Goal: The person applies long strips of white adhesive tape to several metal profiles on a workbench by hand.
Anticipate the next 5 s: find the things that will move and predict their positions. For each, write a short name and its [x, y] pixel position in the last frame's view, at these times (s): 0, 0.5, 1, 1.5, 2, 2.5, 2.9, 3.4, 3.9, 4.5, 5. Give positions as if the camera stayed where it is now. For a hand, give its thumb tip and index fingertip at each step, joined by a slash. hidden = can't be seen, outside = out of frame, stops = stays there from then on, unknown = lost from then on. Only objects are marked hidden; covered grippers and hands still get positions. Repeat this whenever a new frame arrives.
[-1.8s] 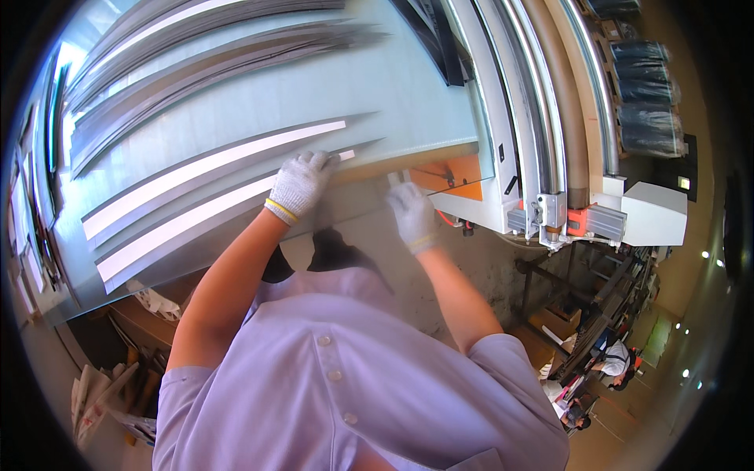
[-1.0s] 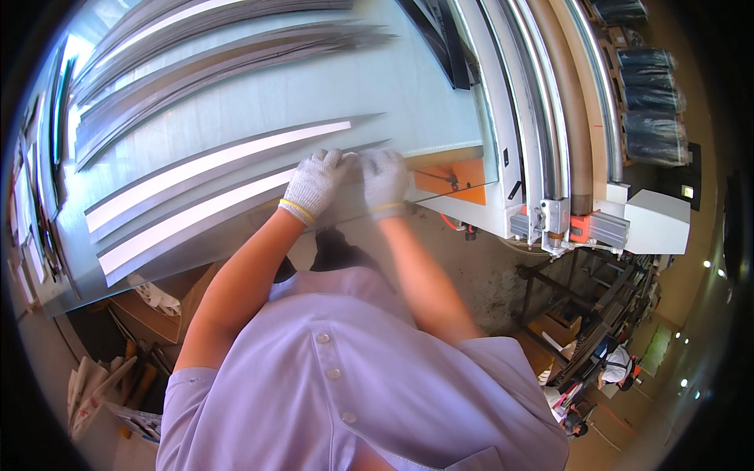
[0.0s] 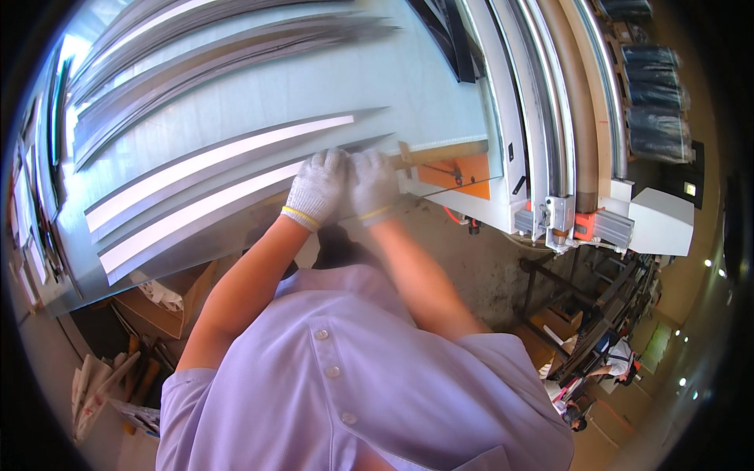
left hand: [342, 176]/[342, 157] [330, 180]/[335, 156] [334, 181]/[345, 154] [332, 181]/[343, 152] [323, 184]/[331, 161] [316, 179]/[325, 160] [317, 177]/[324, 160] [321, 176]/[337, 152] [326, 177]/[340, 151] [323, 175]/[330, 154] [320, 179]/[329, 156]
right hand: [351, 166]/[353, 160] [348, 156]/[356, 153] [364, 156]/[355, 143] [353, 146]/[356, 142] [346, 137]/[352, 135] [348, 134]/[354, 133] [346, 136]/[353, 135] [346, 141]/[356, 139] [358, 149]/[361, 137] [339, 175]/[343, 172] [341, 161]/[346, 154]

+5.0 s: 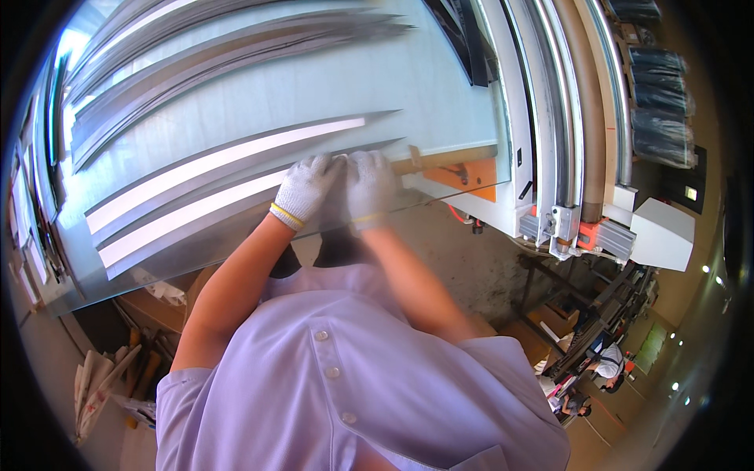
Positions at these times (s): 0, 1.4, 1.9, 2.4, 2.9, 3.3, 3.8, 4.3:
tapered grey metal strip: [224, 205] [225, 210] [222, 210] [210, 212] [206, 209] [203, 211] [189, 216] [179, 221]
white tape strip: [222, 199] [221, 205] [216, 206] [200, 212] [201, 209] [185, 219] [165, 264] [170, 230]
left hand: [328, 180]/[337, 157] [325, 184]/[328, 163] [308, 191]/[307, 172] [264, 207]/[267, 186] [268, 212]/[270, 189] [230, 224]/[227, 202] [172, 240]/[164, 224] [165, 247]/[156, 230]
right hand: [350, 163]/[355, 156] [339, 169]/[345, 167] [320, 201]/[324, 199] [295, 282]/[296, 282] [284, 185]/[290, 181] [240, 265]/[240, 265] [230, 372]/[226, 372] [156, 245]/[161, 223]

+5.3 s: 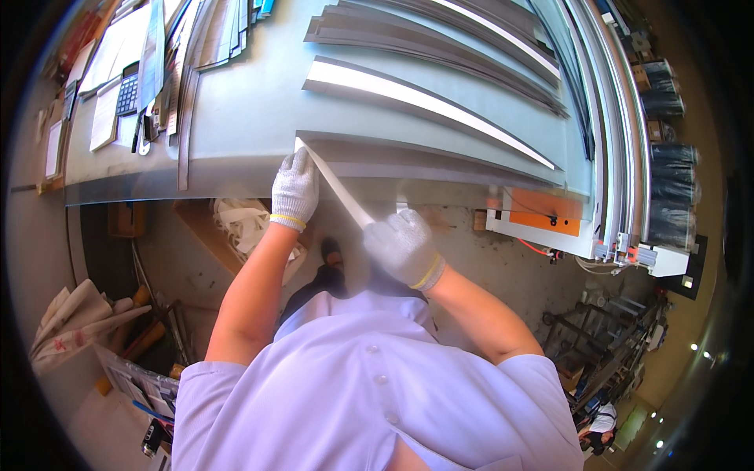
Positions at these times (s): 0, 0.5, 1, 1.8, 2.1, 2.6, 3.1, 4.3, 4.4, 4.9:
white tape strip: [369, 225] [334, 185] [324, 200] [309, 150] [318, 153] [340, 189] [218, 257] hidden hidden hidden
left hand: [314, 172]/[309, 154] [313, 167]/[306, 155] [309, 172]/[302, 152] [310, 168]/[301, 152] [309, 168]/[301, 152] [312, 163]/[321, 154] [150, 274]/[140, 267] [365, 189]/[350, 146] [336, 187]/[316, 146] [281, 170]/[269, 145]
right hand: [379, 246]/[375, 244] [397, 160]/[397, 157] [306, 150]/[311, 137] [317, 158]/[312, 154] [333, 153]/[329, 146] [382, 168]/[390, 147] [387, 165]/[393, 145] [433, 175]/[453, 157] stops

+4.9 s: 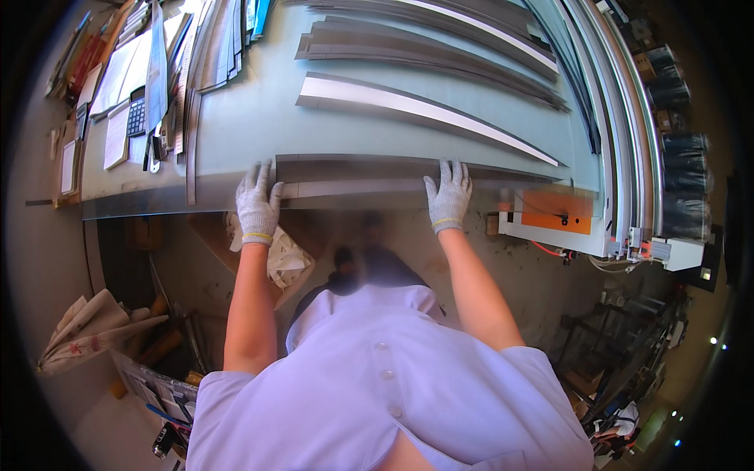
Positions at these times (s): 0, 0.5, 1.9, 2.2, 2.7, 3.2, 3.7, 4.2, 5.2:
tapered grey metal strip: [412, 174] [417, 173] [409, 168] [415, 170] [417, 168] [419, 172] [442, 171] [438, 71] [480, 68]
left hand: [281, 183]/[269, 160] [283, 192]/[265, 170] [298, 208]/[288, 187] [294, 207]/[286, 186] [280, 197]/[271, 178] [402, 197]/[402, 164] [411, 175]/[416, 158] [426, 62]/[432, 49] [441, 115]/[449, 93]
right hand: [427, 178]/[444, 160] [426, 176]/[444, 158] [303, 178]/[288, 175] [303, 179]/[295, 182] [454, 222]/[456, 223] [518, 194]/[527, 176] [525, 180]/[521, 170] [567, 151]/[571, 148] [552, 106]/[553, 111]

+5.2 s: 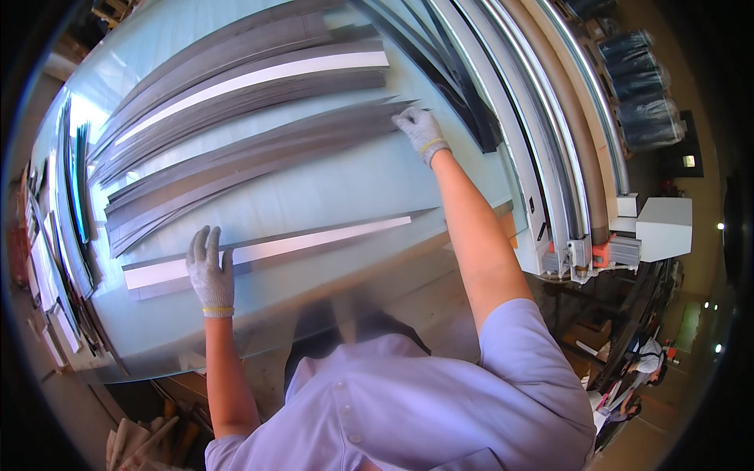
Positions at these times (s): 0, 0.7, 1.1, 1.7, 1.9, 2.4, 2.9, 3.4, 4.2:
tapered grey metal strip with white tape: [266, 250] [272, 249] [279, 254] stops
left hand: [226, 250]/[216, 227] [271, 270]/[254, 247] [299, 271]/[281, 246] [400, 247]/[399, 218] stops
right hand: [393, 119]/[402, 122] [441, 237]/[446, 231] [468, 246]/[489, 239] [422, 216]/[424, 213] [418, 216]/[418, 211] [418, 215]/[418, 210] [419, 216]/[419, 211] [417, 216]/[417, 211] [438, 214]/[445, 207]

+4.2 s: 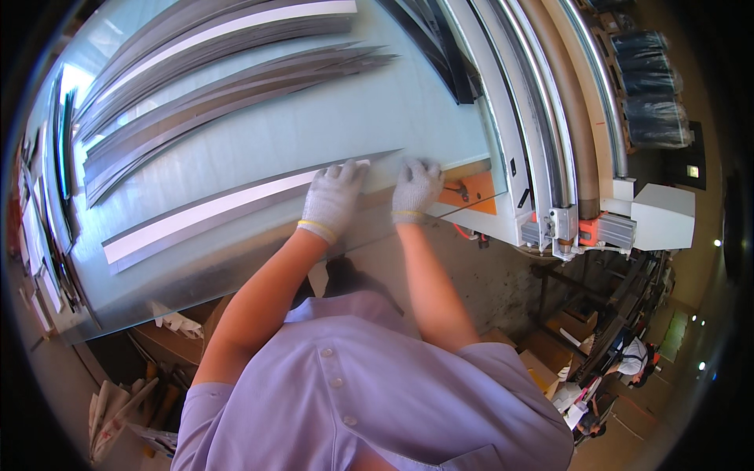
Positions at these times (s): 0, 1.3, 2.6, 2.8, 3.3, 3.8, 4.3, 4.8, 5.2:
left hand: [357, 194]/[363, 164] [354, 193]/[359, 163] [360, 191]/[367, 161] [360, 190]/[365, 161] [355, 192]/[360, 168] [345, 194]/[349, 172] [341, 194]/[348, 172] [347, 187]/[350, 168] [347, 188]/[351, 168]
right hand: [402, 165]/[411, 158] [397, 225]/[395, 209] [382, 167]/[380, 160] [378, 171]/[377, 163] [371, 159]/[386, 151] [363, 162]/[384, 148] [362, 159]/[383, 146] [424, 166]/[433, 159] [422, 201]/[432, 201]

